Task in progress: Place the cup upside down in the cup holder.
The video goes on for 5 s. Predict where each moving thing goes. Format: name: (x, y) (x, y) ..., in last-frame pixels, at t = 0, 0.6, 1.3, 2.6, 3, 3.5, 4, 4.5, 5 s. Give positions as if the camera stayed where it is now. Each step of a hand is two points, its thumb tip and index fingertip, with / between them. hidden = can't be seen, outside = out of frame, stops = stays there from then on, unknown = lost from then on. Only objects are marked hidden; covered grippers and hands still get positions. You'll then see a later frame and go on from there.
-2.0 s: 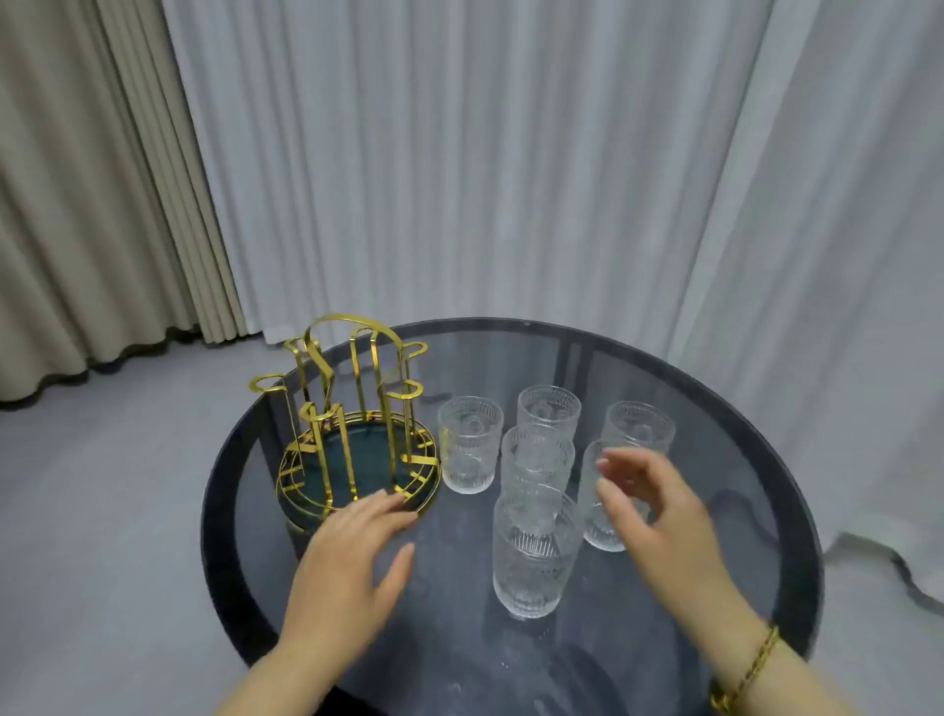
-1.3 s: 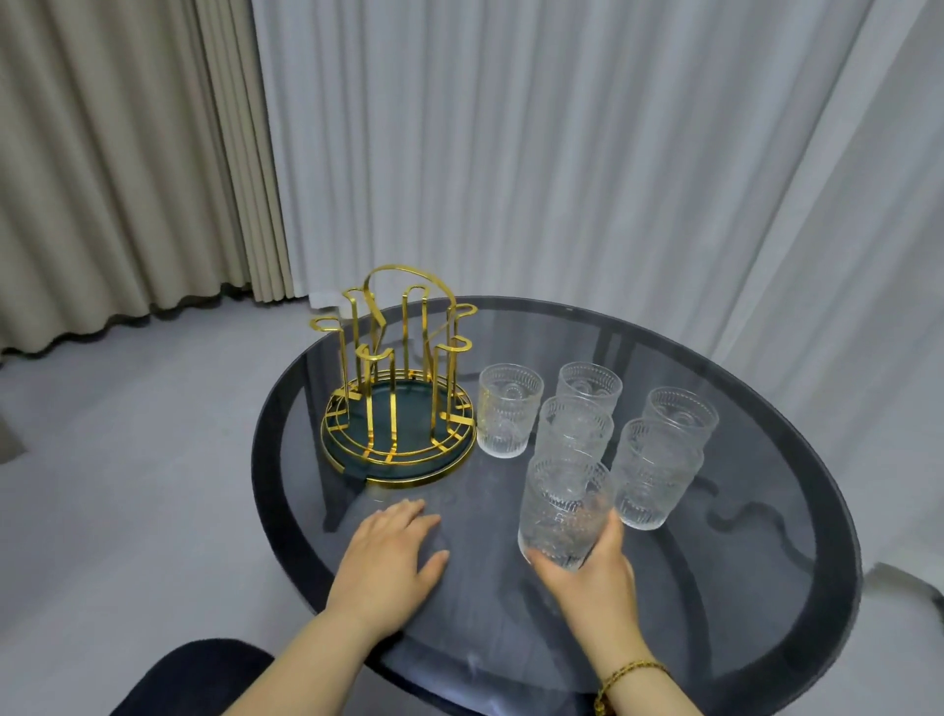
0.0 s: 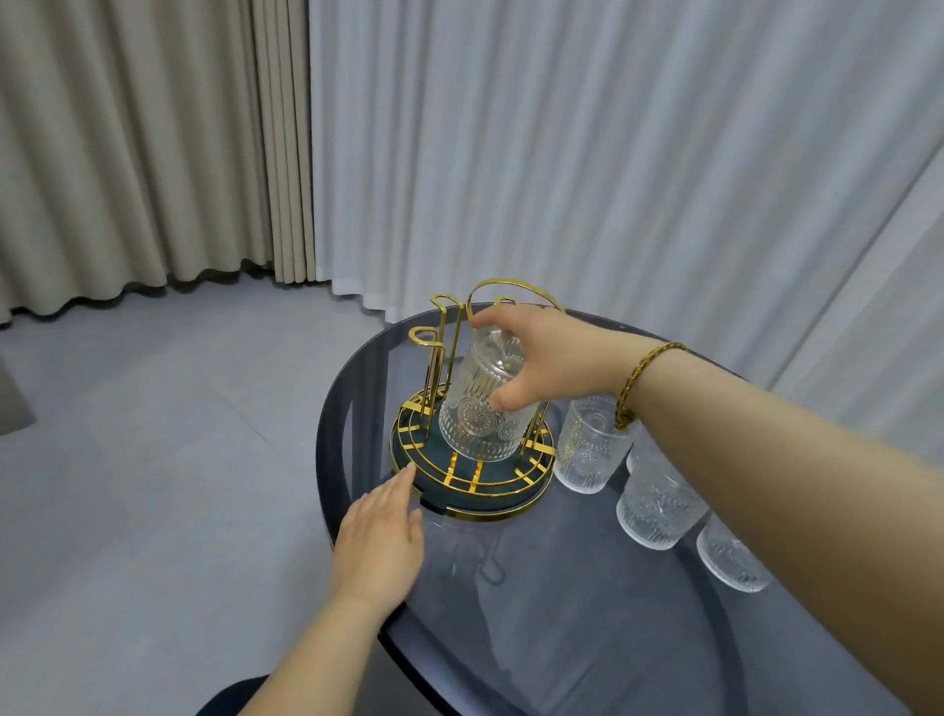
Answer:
clear ribbed glass cup: (488, 396) (474, 418) stops
clear ribbed glass cup: (736, 555) (736, 555) (736, 555) (695, 409) (608, 367) (560, 411) stops
left hand: (416, 497)/(409, 448) (419, 500)/(413, 452) (582, 590)/(575, 530) (433, 508)/(422, 455) (429, 498)/(424, 444) (425, 497)/(424, 444) (434, 502)/(424, 447) (537, 578)/(532, 522) (563, 585)/(553, 532)
right hand: (485, 401)/(464, 314) (469, 417)/(456, 336) (740, 576)/(819, 540) (704, 441)/(738, 362) (611, 372)/(614, 293) (550, 407)/(571, 317) (548, 409)/(573, 316) (722, 505)/(777, 461) (629, 522)/(685, 486)

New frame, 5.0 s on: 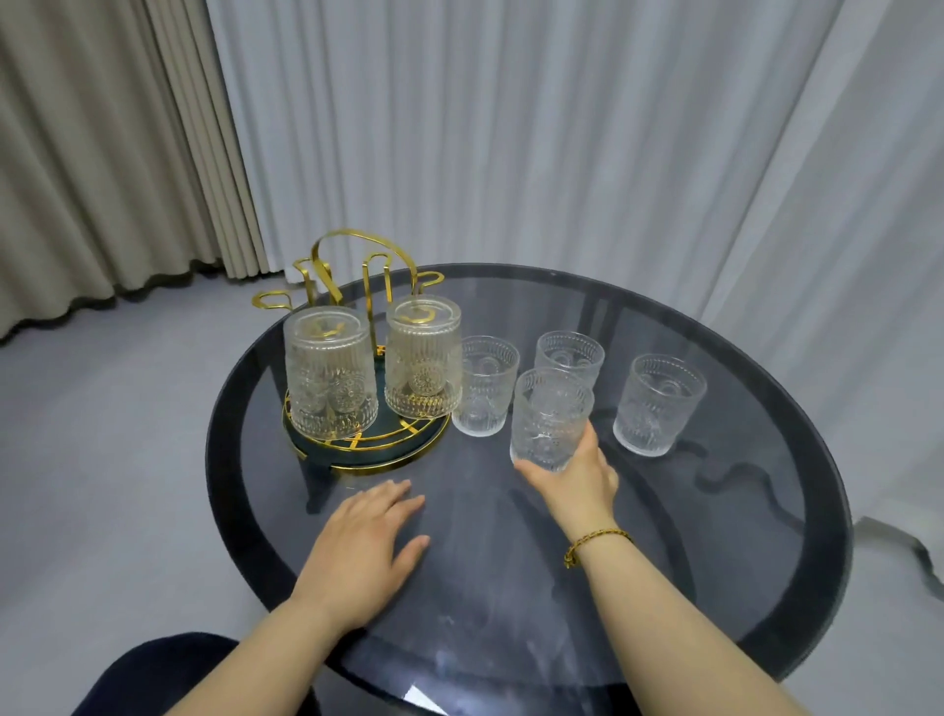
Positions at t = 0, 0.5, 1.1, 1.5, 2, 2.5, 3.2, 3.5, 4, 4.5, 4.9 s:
clear ribbed glass cup: (549, 421) (571, 383) (495, 248) (446, 246) (426, 283) (420, 294) stops
clear ribbed glass cup: (484, 385) (484, 385) (484, 385) (484, 385) (484, 385) (484, 385) (484, 385) (484, 385) (493, 391) (541, 348) (462, 189)
left hand: (432, 521)/(429, 474) (344, 491)/(353, 471) (287, 440)/(288, 403) (284, 439)/(284, 403) (284, 439)/(284, 402) (282, 438)/(282, 400) (383, 506)/(384, 468) (387, 514)/(388, 482) (387, 513)/(388, 483) (321, 475)/(333, 450) (234, 395)/(229, 338)
right hand: (510, 456)/(571, 415) (541, 424)/(589, 377) (484, 242)/(519, 189) (429, 236)/(443, 177) (404, 290)/(407, 237) (396, 307)/(394, 258) (500, 431)/(526, 399) (455, 429)/(522, 384) (459, 419)/(510, 382) (511, 379)/(553, 315) (454, 220)/(482, 155)

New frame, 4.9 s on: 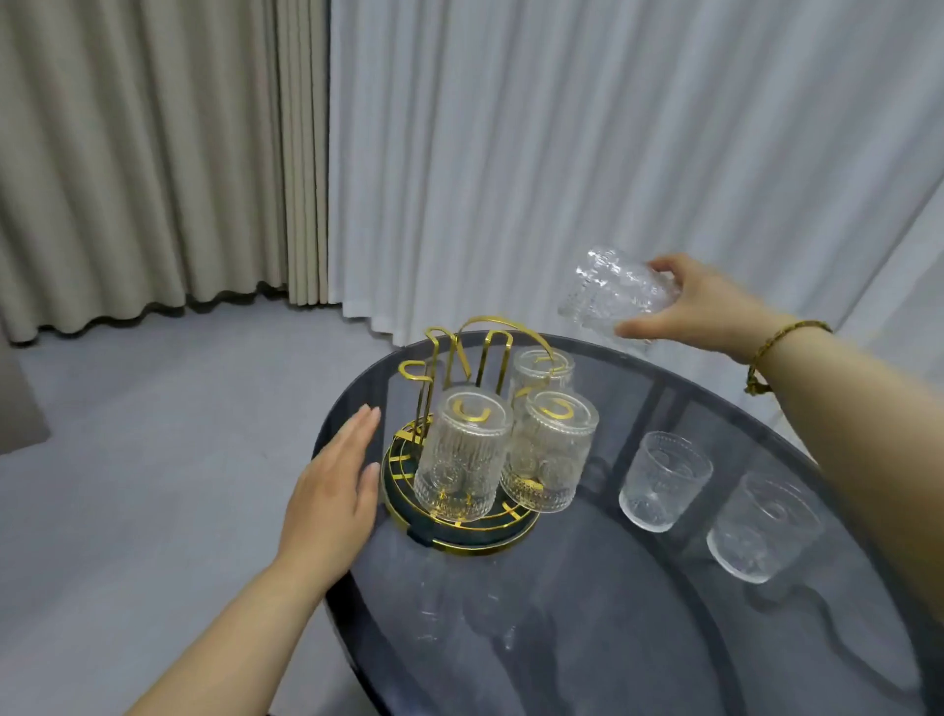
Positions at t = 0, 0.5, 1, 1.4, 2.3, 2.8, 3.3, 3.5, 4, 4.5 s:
clear ribbed glass cup: (619, 300) (523, 298) (483, 349) (482, 361) (492, 356) stops
clear ribbed glass cup: (761, 528) (761, 528) (761, 528) (761, 528) (761, 528) (761, 528) (759, 521) (755, 533) (746, 416) (504, 271)
left hand: (371, 460)/(375, 403) (385, 399)/(413, 354) (376, 404)/(412, 361) (378, 405)/(413, 362) (449, 511)/(457, 481) (581, 639)/(570, 562) (580, 634)/(564, 568) (581, 635)/(565, 570) (463, 582)/(463, 543) (394, 520)/(391, 468)
right hand: (611, 328)/(636, 268) (513, 315)/(517, 264) (474, 357)/(474, 303) (480, 375)/(478, 325) (629, 333)/(632, 318) (749, 585)/(841, 552) (717, 540)/(785, 533) (719, 558)/(772, 533) (717, 461)/(781, 404) (503, 288)/(523, 225)

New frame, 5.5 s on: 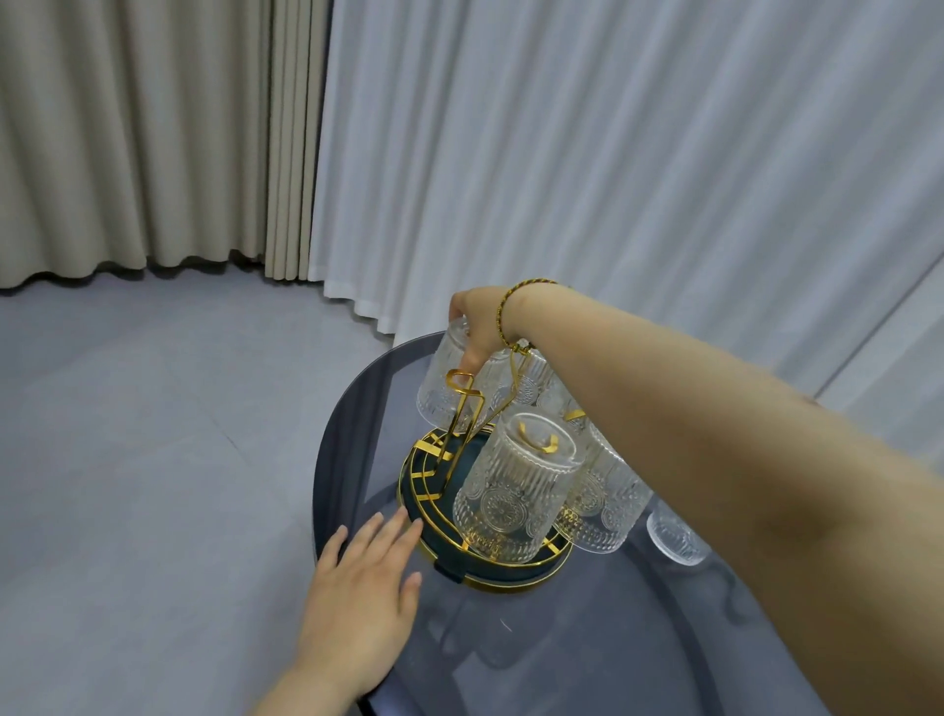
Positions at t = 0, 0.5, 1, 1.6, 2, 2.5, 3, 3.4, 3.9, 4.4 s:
clear ribbed glass cup: (679, 536) (679, 536) (679, 536) (679, 536) (699, 509) (770, 482) (663, 329) (476, 323) (454, 403) (442, 422)
left hand: (424, 551)/(424, 492) (424, 550)/(421, 491) (475, 632)/(480, 593) (570, 707)/(571, 666) (574, 695)/(573, 651) (514, 649)/(517, 623) (438, 582)/(436, 519) stops
right hand: (452, 381)/(454, 321) (453, 376)/(466, 322) (649, 328)/(640, 304) (694, 568)/(757, 542) (666, 534)/(720, 520) (743, 518)/(781, 480) (689, 377)/(695, 272) (488, 328)/(481, 238) (456, 407)/(445, 318) (451, 425)/(433, 339)

